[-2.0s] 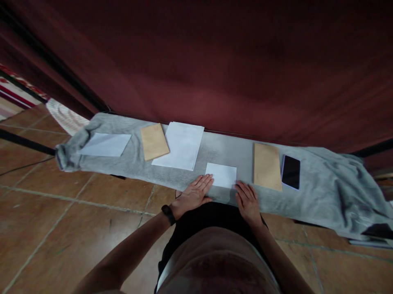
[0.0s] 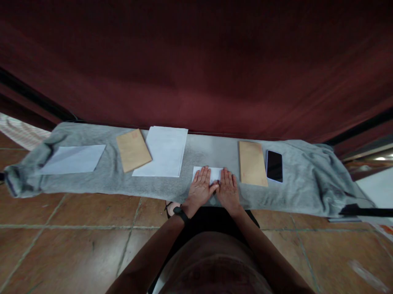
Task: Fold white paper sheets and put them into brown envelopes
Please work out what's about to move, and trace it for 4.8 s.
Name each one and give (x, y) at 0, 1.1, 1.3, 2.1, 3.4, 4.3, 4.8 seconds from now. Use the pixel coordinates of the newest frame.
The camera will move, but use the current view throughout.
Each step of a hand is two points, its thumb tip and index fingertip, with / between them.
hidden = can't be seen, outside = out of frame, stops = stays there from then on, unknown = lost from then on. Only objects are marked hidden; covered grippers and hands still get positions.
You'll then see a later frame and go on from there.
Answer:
left hand: (217, 186)/(211, 170) (212, 185)/(202, 167) (211, 184)/(202, 168) (218, 192)/(218, 179) (221, 199)/(225, 185) unknown
right hand: (218, 184)/(222, 172) (223, 185)/(225, 173) (222, 189)/(219, 178) (224, 200)/(218, 192) (226, 200)/(220, 194) (222, 179)/(219, 170) (220, 167)/(216, 166)

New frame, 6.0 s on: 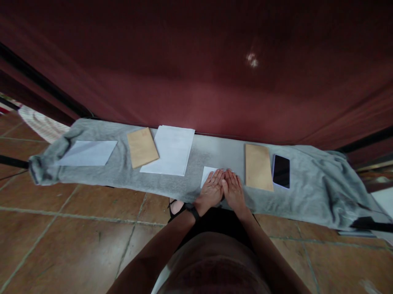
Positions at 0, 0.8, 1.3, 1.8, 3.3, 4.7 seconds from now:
left hand: (221, 186)/(225, 174) (214, 182)/(206, 169) (212, 180)/(208, 168) (234, 196)/(232, 179) (223, 191)/(221, 176) (204, 184)/(204, 172)
right hand: (223, 183)/(223, 172) (224, 185)/(233, 173) (228, 188)/(234, 176) (228, 197)/(228, 184) (231, 203)/(231, 190) (228, 174)/(227, 169)

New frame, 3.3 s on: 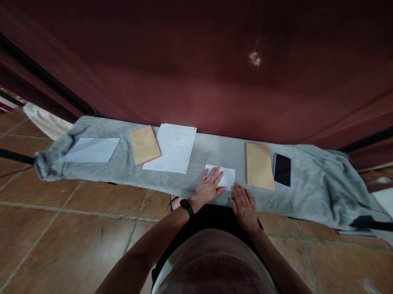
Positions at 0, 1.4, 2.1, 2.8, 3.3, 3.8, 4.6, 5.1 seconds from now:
left hand: (224, 189)/(223, 174) (206, 182)/(206, 170) (205, 181)/(206, 171) (205, 177)/(203, 165) (203, 174)/(202, 162) (221, 181)/(219, 170) (210, 179)/(204, 167) (216, 182)/(216, 169)
right hand: (232, 201)/(233, 187) (230, 172)/(229, 167) (232, 177)/(231, 175) (226, 174)/(221, 175) (221, 171)/(217, 166) (218, 185)/(215, 171) (224, 182)/(231, 170) (226, 190)/(233, 177)

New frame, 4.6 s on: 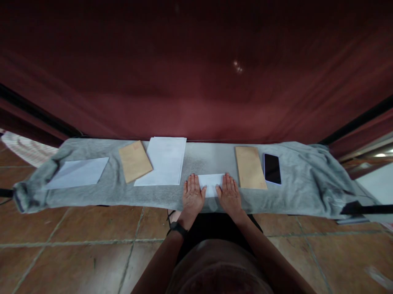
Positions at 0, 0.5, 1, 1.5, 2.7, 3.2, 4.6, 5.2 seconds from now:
left hand: (204, 187)/(197, 176) (210, 190)/(208, 177) (228, 195)/(226, 182) (228, 190)/(228, 178) (223, 212)/(224, 197) (210, 207)/(206, 190) (203, 180)/(198, 175) (196, 185)/(197, 171)
right hand: (218, 188)/(224, 176) (221, 196)/(226, 182) (223, 209)/(223, 196) (227, 208)/(224, 197) (218, 196)/(215, 184) (213, 190)/(216, 177) unknown

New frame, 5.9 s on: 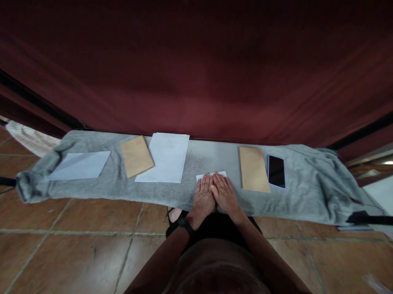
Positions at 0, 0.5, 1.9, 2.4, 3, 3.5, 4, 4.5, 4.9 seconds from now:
left hand: (211, 192)/(212, 178) (214, 197)/(210, 181) (203, 195)/(199, 180) (211, 193)/(212, 180) (208, 187)/(206, 175) (206, 188)/(201, 176) stops
right hand: (214, 188)/(213, 177) (216, 189)/(218, 176) (221, 192)/(227, 178) (211, 185)/(208, 176) (213, 185)/(216, 173) (219, 185)/(224, 173) (237, 178)/(247, 170) (244, 177)/(246, 171) (244, 178)/(245, 172)

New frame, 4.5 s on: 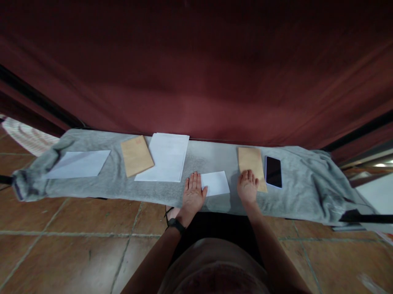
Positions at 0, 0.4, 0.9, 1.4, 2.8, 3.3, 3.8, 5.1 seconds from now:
right hand: (242, 177)/(244, 172) (242, 177)/(243, 172) (235, 179)/(240, 170) (212, 185)/(211, 175) (212, 195)/(212, 181) (214, 196)/(216, 181) (216, 197)/(220, 182) (217, 191)/(219, 178)

